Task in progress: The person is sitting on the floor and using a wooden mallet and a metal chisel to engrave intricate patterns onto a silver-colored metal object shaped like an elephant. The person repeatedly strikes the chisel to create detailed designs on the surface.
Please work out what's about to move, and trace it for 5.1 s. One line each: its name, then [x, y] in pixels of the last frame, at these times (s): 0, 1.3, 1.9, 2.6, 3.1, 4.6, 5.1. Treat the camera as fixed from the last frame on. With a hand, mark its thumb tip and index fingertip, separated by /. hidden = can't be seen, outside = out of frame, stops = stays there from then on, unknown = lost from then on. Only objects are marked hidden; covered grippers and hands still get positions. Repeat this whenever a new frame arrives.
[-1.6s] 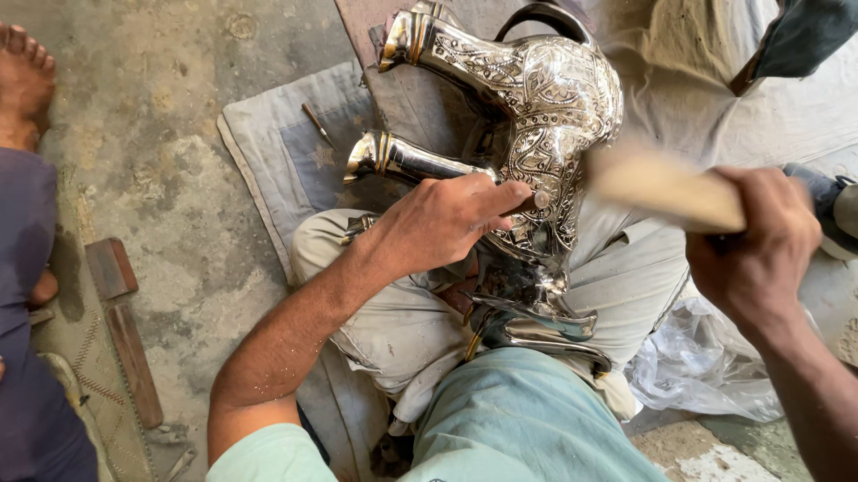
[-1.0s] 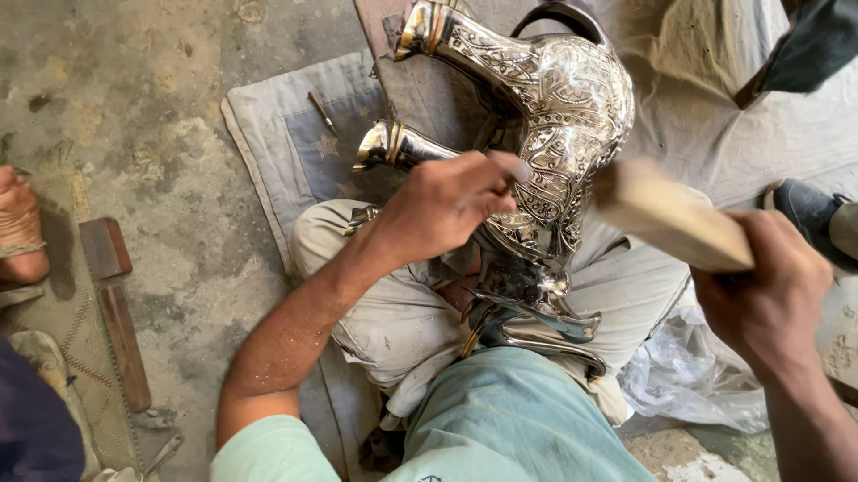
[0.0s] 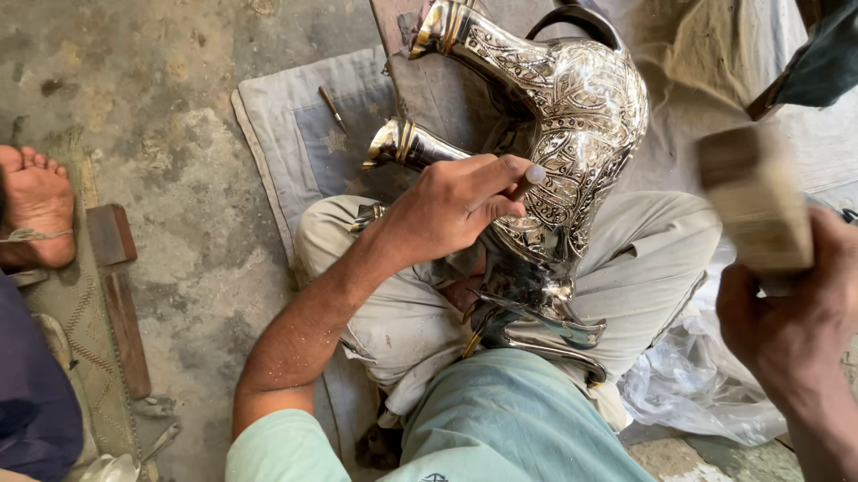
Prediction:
wooden stick mallet: [757, 208] [724, 187] [836, 187] [776, 194] [681, 223] [841, 201] [682, 167]
metal chisel: [526, 182] [526, 207] [551, 211] [549, 212] [512, 200] [555, 206] [506, 201]
left hand: [525, 211]/[537, 178] [540, 233]/[532, 199] [548, 236]/[551, 195] [549, 235]/[552, 200] [536, 221]/[527, 193] [550, 234]/[558, 193] [523, 215]/[510, 187]
right hand: [747, 236]/[788, 200] [790, 230]/[800, 190] [763, 236]/[792, 191] [777, 249]/[791, 204] [773, 257]/[766, 224] [760, 239]/[788, 213] [772, 206]/[777, 161]

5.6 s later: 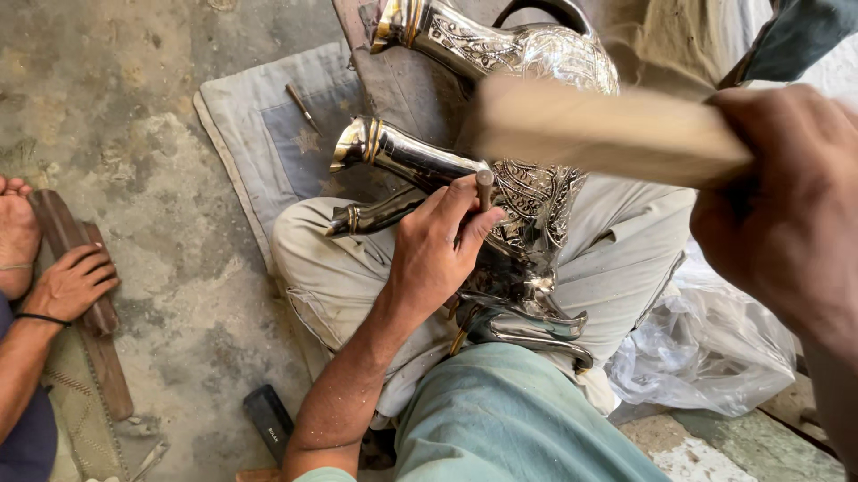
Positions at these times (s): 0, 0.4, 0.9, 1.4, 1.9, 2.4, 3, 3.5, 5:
wooden stick mallet: [630, 137] [619, 172] [742, 196] [634, 238] [704, 237] [715, 232] [769, 228] [665, 195] [748, 220]
metal chisel: [484, 190] [477, 197] [566, 187] [575, 217] [583, 217] [584, 217] [582, 209] [581, 212] [569, 209]
left hand: [503, 214]/[488, 187] [497, 210]/[482, 197] [554, 211]/[579, 166] [552, 218]/[571, 207] [560, 221]/[589, 203] [559, 221]/[575, 200] [555, 220]/[572, 196] [557, 216]/[570, 193] [541, 224]/[559, 196]
right hand: [714, 169]/[712, 122] [724, 203]/[720, 164] [654, 274]/[704, 248] [609, 267]/[655, 266] [605, 255]/[638, 253] [615, 264]/[660, 259] [625, 264]/[640, 268] [596, 267]/[632, 262] [592, 255]/[605, 262]

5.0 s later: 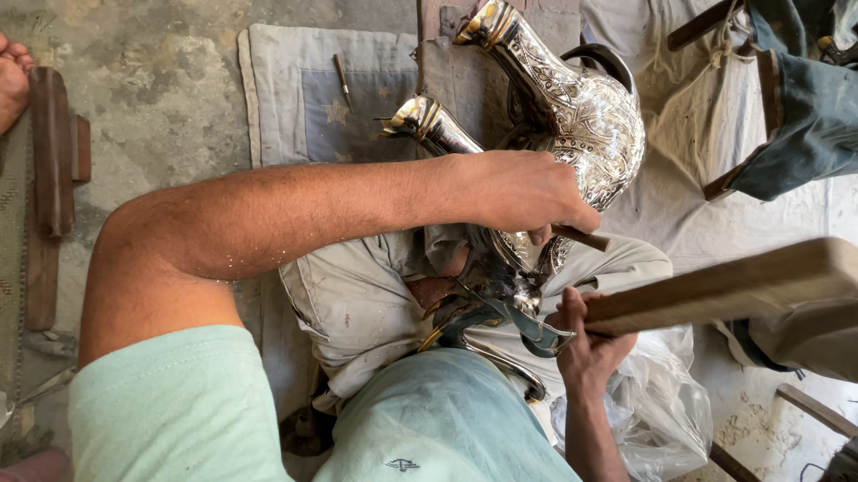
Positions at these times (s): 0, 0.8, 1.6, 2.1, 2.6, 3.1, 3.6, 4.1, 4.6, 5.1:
wooden stick mallet: [717, 291] [709, 312] [666, 289] [713, 240] [573, 137] [591, 167] [516, 148] [568, 188] [573, 180] [588, 196]
metal chisel: [578, 236] [575, 233] [566, 241] [521, 167] [480, 169] [483, 184] [473, 189] [475, 195] [477, 201] hidden
left hand: [548, 242]/[572, 222] [543, 236]/[566, 220] [541, 235]/[554, 223] [527, 183]/[540, 153] [500, 192]/[487, 158] [502, 196]/[492, 179] [493, 207]/[485, 197] [498, 214]/[488, 199] [500, 213]/[490, 209] [499, 217]/[493, 204]
right hand: [578, 288]/[586, 298] [585, 292]/[611, 292] [575, 288]/[588, 303] [604, 280]/[636, 277] [657, 203]/[671, 146] [641, 174]/[644, 158] [624, 169]/[621, 142] [624, 189]/[621, 167] [637, 175]/[631, 163] [624, 169]/[635, 172]

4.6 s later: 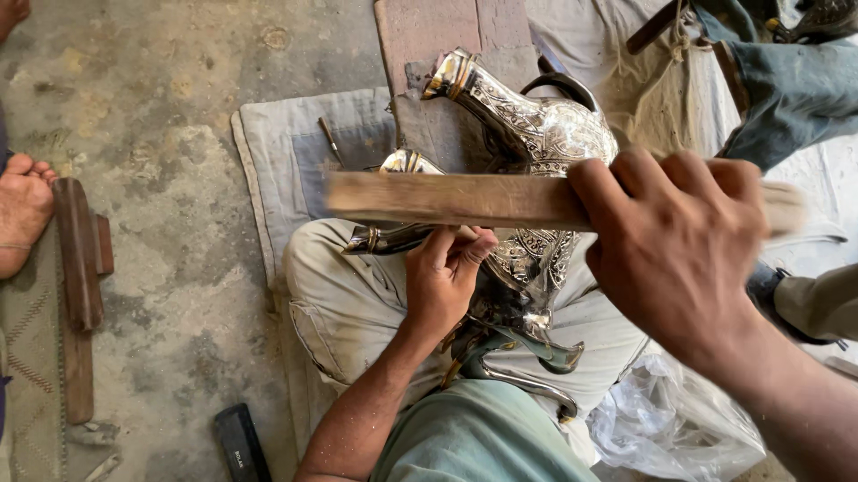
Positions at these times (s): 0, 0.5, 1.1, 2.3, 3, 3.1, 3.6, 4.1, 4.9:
wooden stick mallet: [550, 204] [567, 215] [511, 210] [685, 98] [824, 206] [727, 201] [682, 249] [756, 280] [711, 297]
metal chisel: [468, 234] hidden hidden [557, 191] [586, 242] [584, 247] [594, 252] [599, 259] [596, 274]
left hand: [491, 242]/[481, 240] [491, 246]/[483, 234] [494, 245]/[482, 235] [574, 220]/[576, 195] [580, 265]/[608, 222] [575, 264]/[603, 226] [578, 264]/[615, 234] [581, 249]/[610, 250] [583, 275]/[605, 265]
right hand: [608, 189]/[599, 180] [596, 185]/[605, 187] [595, 208]/[587, 187] [618, 219]/[623, 160] [704, 270]/[749, 273] [672, 282]/[711, 286] [645, 310]/[684, 312] [633, 307]/[642, 312] [612, 304]/[617, 312]

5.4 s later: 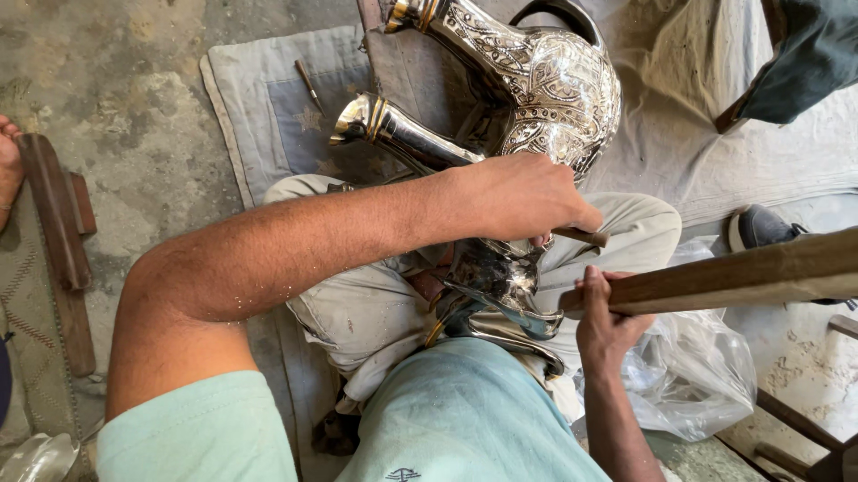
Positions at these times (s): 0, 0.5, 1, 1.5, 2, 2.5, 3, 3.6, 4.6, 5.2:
wooden stick mallet: [717, 278] [651, 253] [651, 232] [701, 281] [685, 283] [710, 203] [544, 118] [448, 202] [496, 221] [501, 201]
metal chisel: [578, 234] [577, 231] [577, 228] [569, 233] [563, 245] [480, 154] [432, 201] hidden hidden hidden
left hand: [557, 238]/[585, 224] [557, 231]/[584, 220] [552, 230]/[572, 217] [559, 232]/[571, 225] [541, 244]/[560, 234] [492, 186]/[492, 151] [460, 205]/[444, 196] [459, 216]/[450, 198] [458, 226]/[450, 202] [482, 219]/[471, 196]
right hand: [598, 269]/[603, 275] [566, 271]/[577, 276] [573, 266]/[586, 276] [580, 269]/[589, 276] [574, 269]/[580, 275] [597, 269]/[618, 265] [618, 205]/[658, 141] [589, 190]/[584, 166] [555, 194]/[563, 179] [613, 208]/[626, 169]

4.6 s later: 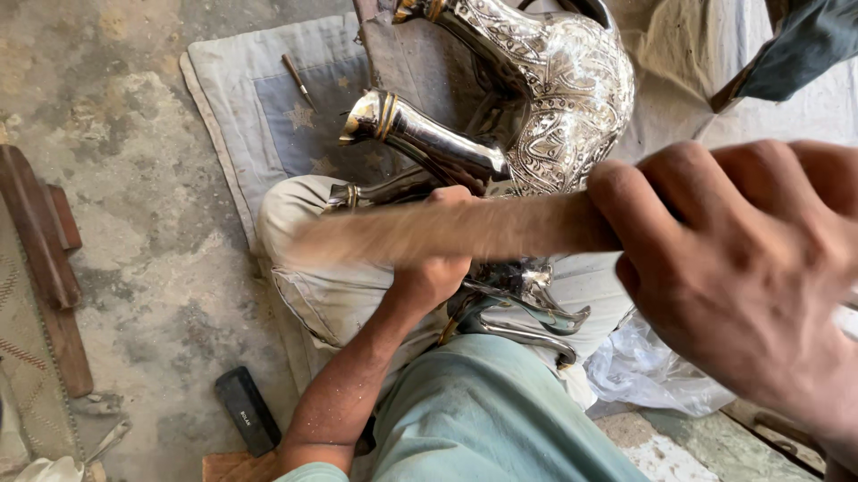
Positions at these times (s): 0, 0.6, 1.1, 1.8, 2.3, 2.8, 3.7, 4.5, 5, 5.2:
wooden stick mallet: [536, 225] [537, 203] [688, 74] [608, 149] [606, 143] [607, 105] [598, 154] [725, 258] [743, 322] [742, 307]
metal chisel: hidden hidden [522, 184] [528, 186] [529, 186] [526, 192] [532, 199] [598, 231] [600, 249] [600, 253]
left hand: [479, 225]/[470, 201] [507, 218]/[495, 195] [538, 201]/[532, 166] [540, 212]/[533, 176] [541, 213]/[528, 183] [538, 217]/[532, 189] [544, 220]/[540, 190] [567, 232]/[622, 217] [574, 236]/[616, 241] [581, 244]/[611, 246]
right hand: [597, 195]/[607, 181] [652, 206]/[667, 167] [660, 181]/[693, 133] [668, 179]/[678, 161] [670, 182]/[677, 169] [679, 191]/[671, 173] [674, 199]/[677, 186] [614, 276]/[627, 279] [617, 286]/[633, 290] [619, 285]/[629, 291]

